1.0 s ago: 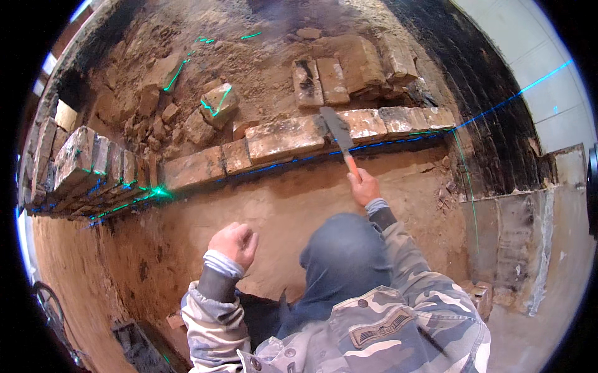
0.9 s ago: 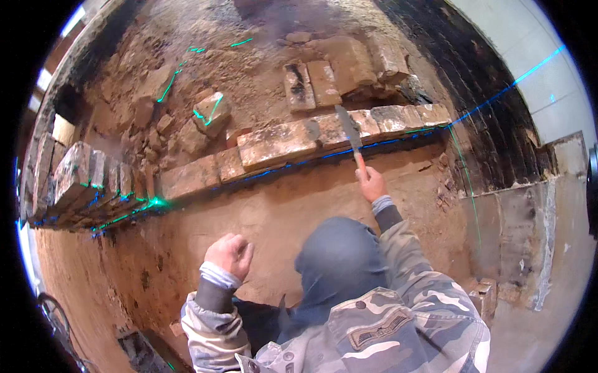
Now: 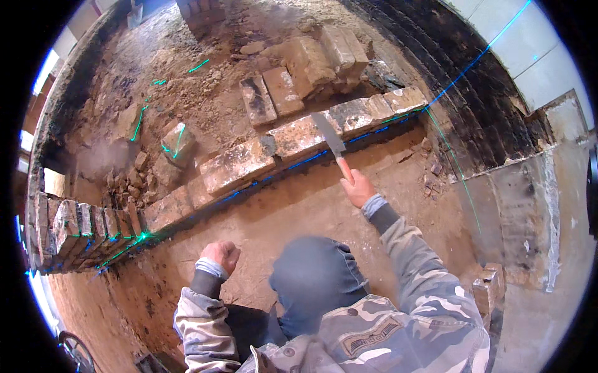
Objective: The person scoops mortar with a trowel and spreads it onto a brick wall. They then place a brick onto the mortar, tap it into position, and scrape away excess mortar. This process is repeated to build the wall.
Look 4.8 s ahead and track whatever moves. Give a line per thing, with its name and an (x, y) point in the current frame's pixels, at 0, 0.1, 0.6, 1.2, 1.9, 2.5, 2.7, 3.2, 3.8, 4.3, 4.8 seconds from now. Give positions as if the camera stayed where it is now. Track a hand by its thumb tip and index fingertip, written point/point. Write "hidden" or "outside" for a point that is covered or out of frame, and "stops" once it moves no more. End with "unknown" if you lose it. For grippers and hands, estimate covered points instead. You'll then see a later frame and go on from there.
brick trowel with wooden handle: (336, 152) (325, 147) (355, 142) (375, 135) (329, 153) (286, 173) (247, 187) (401, 131) (391, 140) (410, 99) (390, 78)
left hand: (237, 252)/(231, 255) (235, 252)/(229, 255) (235, 259)/(229, 261) (233, 271)/(226, 275) (244, 257)/(241, 255) (250, 249)/(242, 251) (240, 247)/(232, 250) (233, 238)/(227, 240) (243, 153)/(240, 147) (336, 143)/(339, 121) (337, 141)/(337, 124)
right hand: (341, 179)/(347, 179) (336, 173)/(337, 180) (358, 167)/(355, 174) (370, 149)/(366, 160) (339, 171)/(334, 189) (300, 204)/(307, 212) (273, 208)/(281, 205) (398, 149)/(398, 155) (388, 160)/(389, 167) (397, 100)/(394, 103) (380, 85)/(380, 85)

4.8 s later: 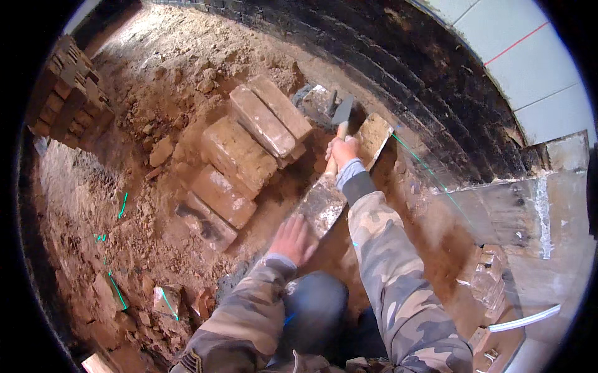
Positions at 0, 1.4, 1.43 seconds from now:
brick trowel with wooden handle: (342, 125) (375, 149) (376, 152)
left hand: (314, 245)/(304, 222) (279, 197)/(268, 183) (273, 177)/(255, 165)
right hand: (333, 139)/(333, 141) (371, 183)/(372, 183) (373, 186)/(373, 185)

